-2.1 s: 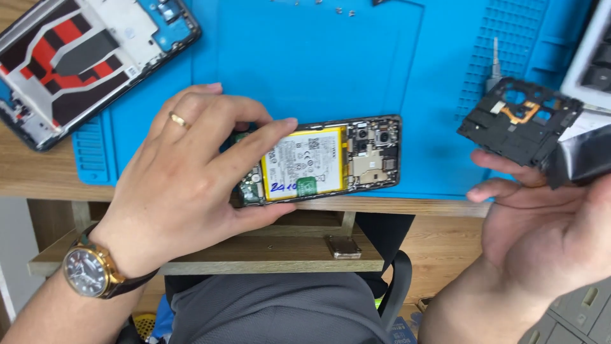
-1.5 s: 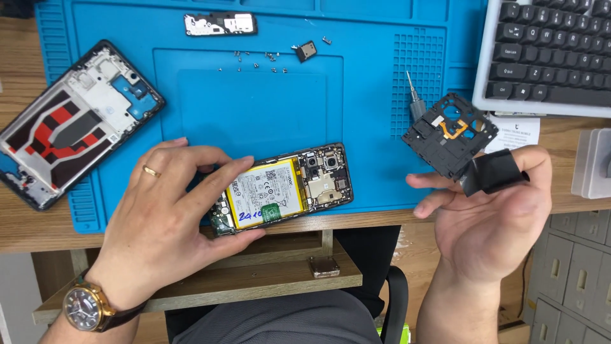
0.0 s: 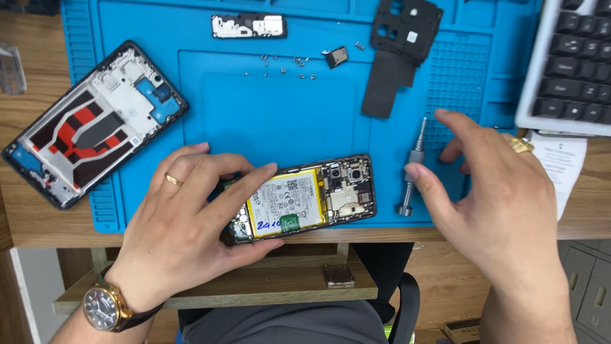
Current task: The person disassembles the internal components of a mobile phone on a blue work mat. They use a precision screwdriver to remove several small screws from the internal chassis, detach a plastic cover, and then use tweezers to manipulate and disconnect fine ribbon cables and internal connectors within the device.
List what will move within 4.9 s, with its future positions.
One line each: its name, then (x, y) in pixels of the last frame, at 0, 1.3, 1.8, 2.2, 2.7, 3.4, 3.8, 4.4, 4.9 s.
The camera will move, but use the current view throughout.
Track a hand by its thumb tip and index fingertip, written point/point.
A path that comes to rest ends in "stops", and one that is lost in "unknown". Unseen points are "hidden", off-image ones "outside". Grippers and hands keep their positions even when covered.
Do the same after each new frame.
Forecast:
opened phone with yellow-edged battery: (298, 201) (293, 175) (284, 179) (291, 183) (314, 179) (317, 177) (305, 181) (305, 188) (304, 186)
left hand: (278, 241)/(269, 165) (285, 203)/(274, 166) (270, 188)/(270, 180) (278, 200)/(267, 173) (290, 213)/(277, 164) (291, 210)/(282, 163) (274, 200)/(284, 184) (301, 228)/(294, 210) (296, 217)/(291, 202)
right hand: (411, 166)/(438, 116) (349, 239)/(332, 194) (319, 249)/(331, 197) (324, 255)/(337, 203) (344, 249)/(343, 208) (344, 248)/(355, 196) (329, 255)/(341, 199) (328, 251)/(341, 199) (321, 274)/(338, 201)

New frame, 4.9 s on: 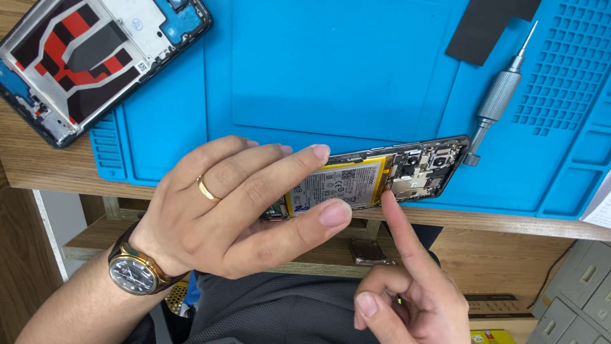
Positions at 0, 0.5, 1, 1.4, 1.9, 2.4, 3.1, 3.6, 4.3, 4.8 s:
opened phone with yellow-edged battery: (355, 182) (357, 184) (358, 183) (359, 182) (362, 180) (351, 179) (339, 182) stops
left hand: (336, 219)/(339, 208) (317, 206)/(328, 196) (318, 205)/(325, 194) (319, 206)/(325, 187) (318, 210)/(327, 193) (331, 214)/(337, 172) (320, 199)/(335, 181) (306, 178)/(338, 185) (317, 194)/(339, 186) (317, 201)/(334, 187)
right hand: (358, 290)/(387, 196) (374, 267)/(408, 190) (372, 277)/(392, 199) (370, 272)/(393, 203) (376, 264)/(393, 201) (399, 289)/(394, 192) (401, 274)/(387, 180) (409, 276)/(382, 178) (426, 277)/(385, 179) (416, 277)/(382, 184)

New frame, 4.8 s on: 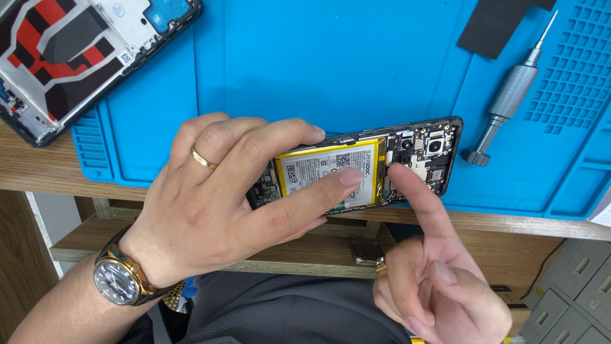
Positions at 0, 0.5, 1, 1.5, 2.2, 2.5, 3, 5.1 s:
opened phone with yellow-edged battery: (348, 170) (349, 174) (347, 177) (351, 178) (376, 170) (367, 174) stops
gray precision screwdriver: (513, 92) (513, 92) (513, 92) (513, 92) (551, 117) (597, 183) (555, 210) (516, 210)
left hand: (325, 188)/(346, 171) (315, 169)/(348, 178) (315, 176)/(345, 187) (331, 201)/(347, 182) (333, 218)/(341, 170) (333, 247)/(312, 168) (327, 235)/(306, 161) (326, 231)/(310, 175)
right hand: (435, 267)/(393, 170) (365, 269)/(394, 177) (346, 261)/(387, 180) (353, 275)/(374, 193) (524, 116)/(579, 127) (585, 197)/(535, 217) (535, 216)/(547, 181) (491, 248)/(500, 175)

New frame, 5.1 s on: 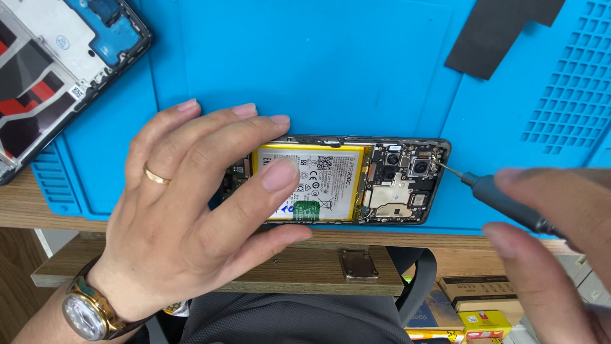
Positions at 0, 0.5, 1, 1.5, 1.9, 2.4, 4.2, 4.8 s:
gray precision screwdriver: (511, 201) (539, 208) (573, 192) (536, 170) (521, 124) (542, 247) hidden hidden
tiny silver screw: (436, 161) (445, 165) (463, 143) (474, 113) (456, 88) (435, 57) stops
left hand: (313, 226)/(287, 170) (317, 232)/(284, 171) (320, 231)/(295, 173) (321, 228)/(297, 175) (317, 233)/(295, 178) (314, 217)/(292, 164) (328, 183)/(304, 106) (340, 171)/(304, 92)
right hand: (484, 240)/(495, 165) (525, 242)/(522, 200) (531, 205)/(554, 159) (511, 158)/(504, 97) (487, 120)/(441, 65) (509, 253)/(537, 272) unknown

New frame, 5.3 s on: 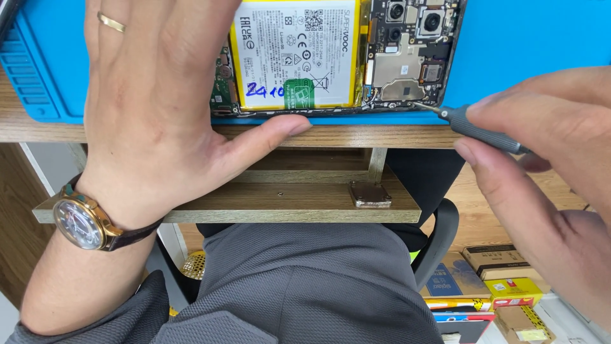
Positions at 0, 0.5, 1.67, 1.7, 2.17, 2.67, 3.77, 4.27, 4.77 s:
tiny silver screw: hidden (422, 16) outside stops
left hand: (307, 112)/outside (290, 126)/outside (273, 133)/(219, 4) (274, 132)/(218, 3) (277, 124)/outside (275, 141)/outside unknown

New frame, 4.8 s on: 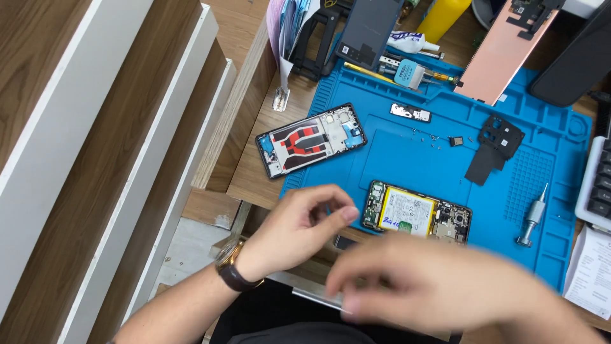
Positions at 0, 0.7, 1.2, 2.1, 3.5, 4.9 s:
opened phone with yellow-edged battery: (417, 215) (417, 215) (417, 215) (417, 215) (431, 229) (460, 248)
metal tweezers: hidden hidden hidden (479, 335) (446, 313) (508, 332)
small light-blue and white box: (410, 74) (396, 104) (405, 107) hidden hidden hidden
left hand: (358, 223)/(359, 228) (339, 245)/(343, 238) (345, 244)/(349, 235) (413, 268)/(417, 238) (408, 266)/(410, 230) (439, 312)/(453, 292)
right hand: (348, 292)/(343, 292) (405, 74)/(412, 73) (563, 125)/(553, 143) (461, 334)/(483, 316) (433, 310)/(444, 311) (490, 326)/(509, 322)

